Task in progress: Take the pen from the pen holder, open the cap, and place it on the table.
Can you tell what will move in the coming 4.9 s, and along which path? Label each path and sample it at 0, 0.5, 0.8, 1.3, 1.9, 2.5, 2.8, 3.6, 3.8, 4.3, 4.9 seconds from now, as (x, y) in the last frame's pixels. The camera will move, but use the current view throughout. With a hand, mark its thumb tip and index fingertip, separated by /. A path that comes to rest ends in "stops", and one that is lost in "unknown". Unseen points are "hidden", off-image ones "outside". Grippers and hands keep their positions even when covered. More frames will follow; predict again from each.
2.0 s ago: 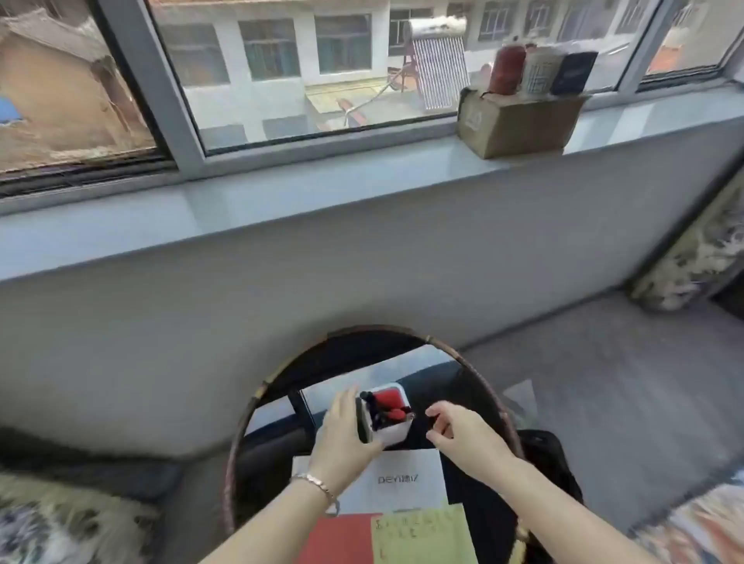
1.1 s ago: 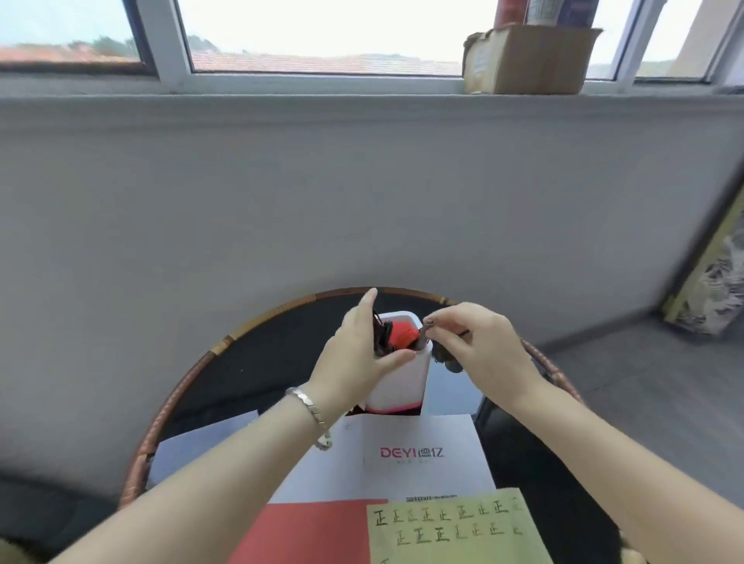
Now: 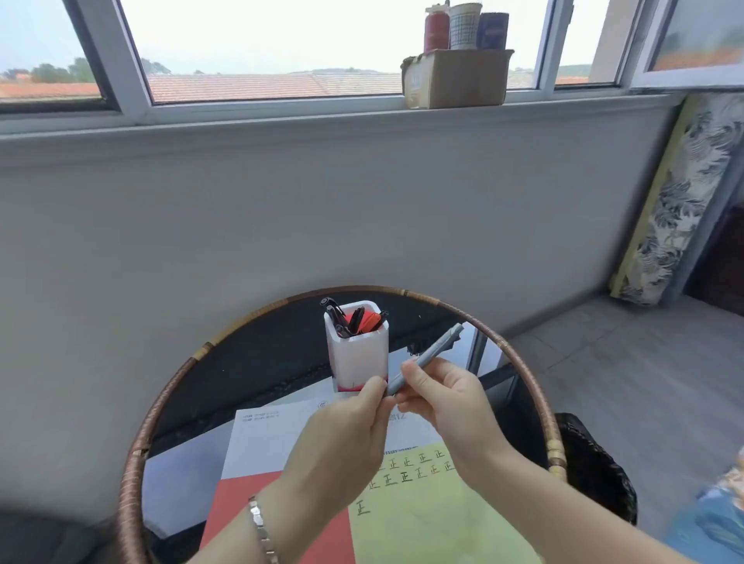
gray pen: (425, 358) (521, 390) (522, 400) hidden hidden (513, 380) stops
gray pen cap: (387, 393) (418, 378) (492, 382) hidden hidden hidden (512, 391) stops
slim black marker: hidden hidden hidden (382, 318) (383, 304) (336, 340) (364, 366) (413, 378) (467, 351) (506, 398) hidden
small black marker cap: hidden hidden hidden hidden (386, 293) (325, 339) (334, 368) (378, 410) (400, 407) (446, 401) hidden
left hand: (395, 391)/(381, 417) (416, 386)/(418, 375) (489, 382)/(480, 386) (461, 372)/(463, 364) (309, 365)/(322, 353) (362, 319)/(372, 328) (382, 365)/(382, 362) (397, 398)/(405, 414) (363, 415)/(382, 407) (450, 398)/(445, 405) (425, 381)/(424, 372)
right hand: (402, 360)/(391, 376) (505, 370)/(509, 354) (513, 377)/(517, 366) (477, 354)/(474, 345) (383, 300)/(377, 297) (390, 345)/(380, 341) (391, 345)/(383, 362) (402, 390)/(394, 385) (458, 344)/(451, 345) (487, 368)/(484, 366) (442, 344)/(436, 332)

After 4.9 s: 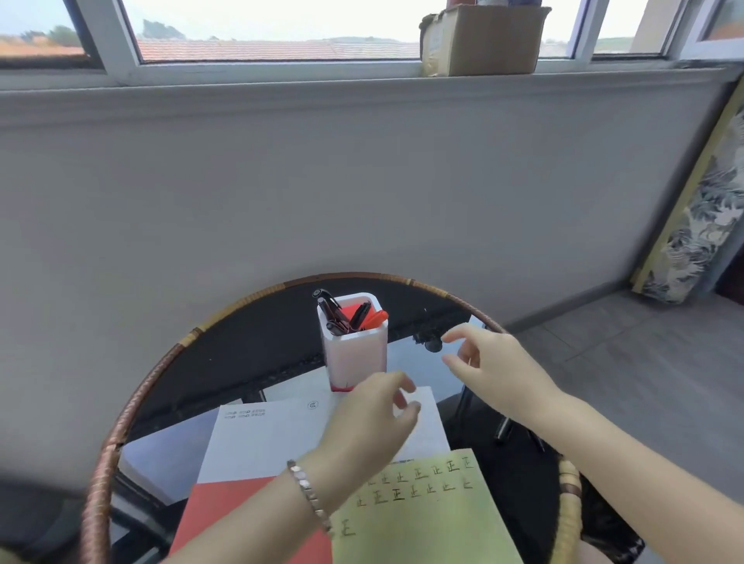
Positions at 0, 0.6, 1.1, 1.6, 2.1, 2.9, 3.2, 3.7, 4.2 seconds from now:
red marker: (373, 321) (372, 307) (351, 375) (421, 366) (427, 379) (480, 400) (493, 394) (504, 417) (504, 417)
red marker cap: (378, 317) (385, 291) (353, 371) hidden hidden (361, 432) (456, 411) (492, 415) (492, 415)
left hand: (425, 392)/(425, 379) (293, 402)/(301, 391) (377, 368)/(388, 364) (390, 397)/(407, 421) (407, 406)/(420, 431) (371, 422)/(376, 419) (461, 400)/(454, 394) (444, 391)/(437, 381) (314, 378)/(323, 371)
right hand: (447, 350)/(441, 334) (386, 287)/(380, 287) (363, 379)/(373, 374) (395, 365)/(392, 385) (405, 376)/(397, 405) (464, 391)/(463, 383) (477, 375)/(474, 369) (462, 355)/(454, 344) (368, 305)/(375, 308)

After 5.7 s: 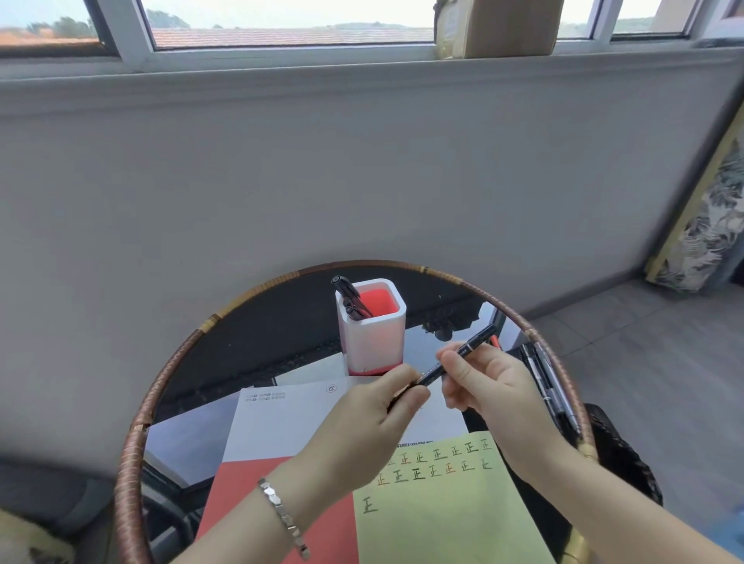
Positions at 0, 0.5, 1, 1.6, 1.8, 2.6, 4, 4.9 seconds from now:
slim black marker: (456, 356) (484, 355) (500, 381) (494, 383) stops
small black marker cap: (401, 397) (361, 402) (454, 384) (482, 393) stops
slim black marker: hidden (354, 309) (354, 309) (354, 309) (354, 309) (391, 340) (471, 349) (465, 374)
left hand: (425, 383)/(418, 401) (364, 393)/(372, 378) (457, 379)/(452, 386) (409, 366)/(409, 363) (337, 353)/(345, 353) (404, 342)/(413, 332) (362, 396)/(377, 387) (462, 377)/(458, 368)
right hand: (439, 351)/(433, 362) (472, 344)/(475, 333) (493, 354)/(479, 356) (465, 335)/(454, 337) (378, 311)/(383, 305) (379, 345)/(381, 333) (461, 325)/(464, 326) (486, 365)/(476, 360)

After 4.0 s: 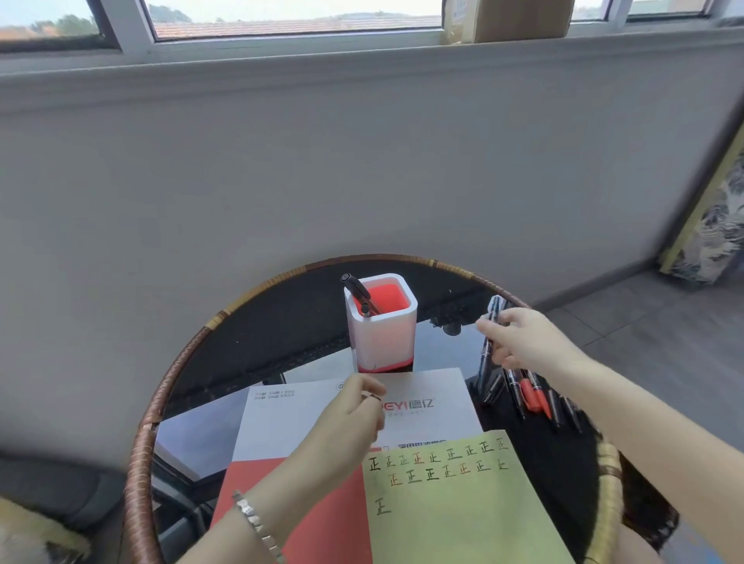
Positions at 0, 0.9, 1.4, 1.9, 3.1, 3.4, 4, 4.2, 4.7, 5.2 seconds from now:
slim black marker: (488, 347) (481, 365) stops
small black marker cap: hidden (479, 388) (464, 393) stops
thick whiteboard marker: (359, 293) (359, 293) (359, 293) (373, 270) (456, 375) (456, 378) (447, 374) (439, 386) (463, 382) (463, 375)
thick black whiteboard marker cap: (353, 285) (353, 285) (353, 285) (372, 251) (405, 404) (397, 419) (317, 392) (334, 395) (437, 382) (451, 393)
left hand: (373, 396)/(389, 385) (475, 374)/(472, 365) (332, 355)/(343, 357) (324, 333)/(327, 310) (431, 406)/(419, 430) (438, 405)/(457, 409) (325, 380)/(329, 372) (345, 380)/(349, 378) (441, 377)/(433, 364) (366, 376)/(367, 364)
right hand: (475, 321)/(478, 322) (501, 362)/(490, 357) (378, 280)/(375, 268) (367, 256)/(362, 244) (421, 368)/(441, 407) (422, 373)/(430, 406) (432, 358)/(448, 336) (424, 363)/(423, 358) (461, 369)/(450, 361) (379, 317)/(379, 296)

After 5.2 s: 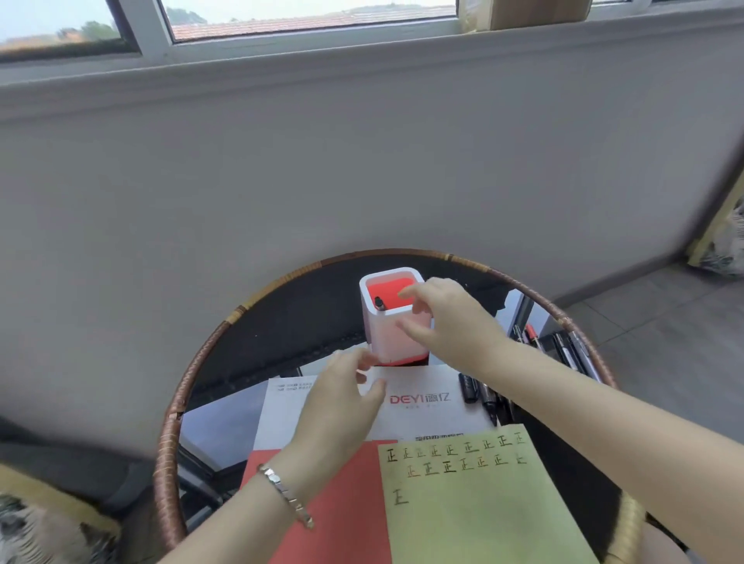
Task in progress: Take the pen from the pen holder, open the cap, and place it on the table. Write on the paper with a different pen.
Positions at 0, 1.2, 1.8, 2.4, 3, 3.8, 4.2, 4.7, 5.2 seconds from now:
slim black marker: (380, 303) (452, 361) (482, 423) (520, 408) (492, 460) (465, 464) stops
small black marker cap: hidden (390, 384) (414, 456) (341, 397) (325, 412) stops
left hand: (382, 368)/(383, 356) (426, 378)/(428, 369) (451, 434)/(477, 445) (330, 394)/(340, 389) outside/(427, 537) outside/(425, 527) stops
right hand: (395, 310)/(395, 289) (434, 360)/(420, 370) (426, 416)/(461, 440) (485, 385)/(486, 395) (453, 423)/(429, 437) (424, 444)/(439, 484) (422, 447)/(434, 485) (425, 448)/(435, 481) (427, 455)/(444, 488)

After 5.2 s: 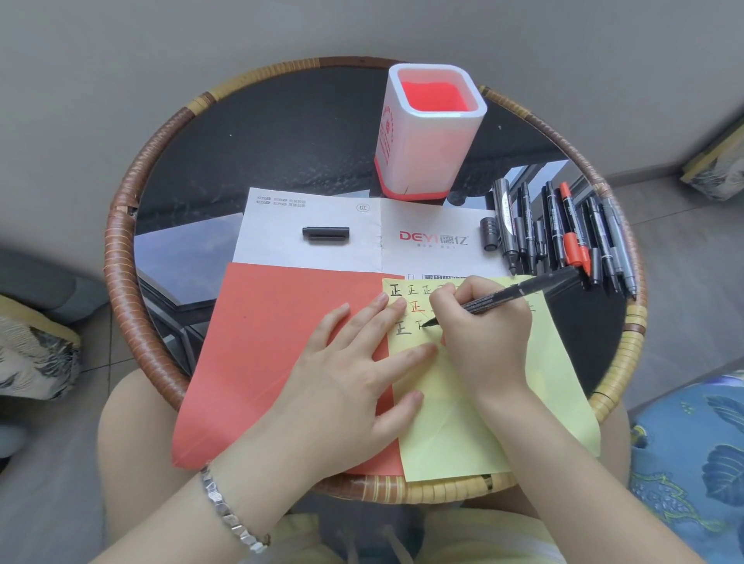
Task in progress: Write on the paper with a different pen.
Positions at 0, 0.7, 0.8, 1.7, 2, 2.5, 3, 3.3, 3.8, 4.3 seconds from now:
thick whiteboard marker: (507, 223) (507, 223) (507, 223) (507, 223) (505, 221) (502, 216) (499, 212) (518, 217) (519, 293) (520, 302)
slim black marker: (501, 298) (497, 300) (501, 299) (507, 247) (432, 185) (409, 201) stops
right hand: (444, 290)/(455, 323) (437, 294)/(449, 328) (442, 293)/(454, 327) (502, 276)/(459, 210) (435, 201)/(413, 198) (441, 202)/(436, 198) (492, 201)/(506, 188) (496, 201)/(492, 211) (443, 263)/(459, 272) (460, 287)/(485, 317)

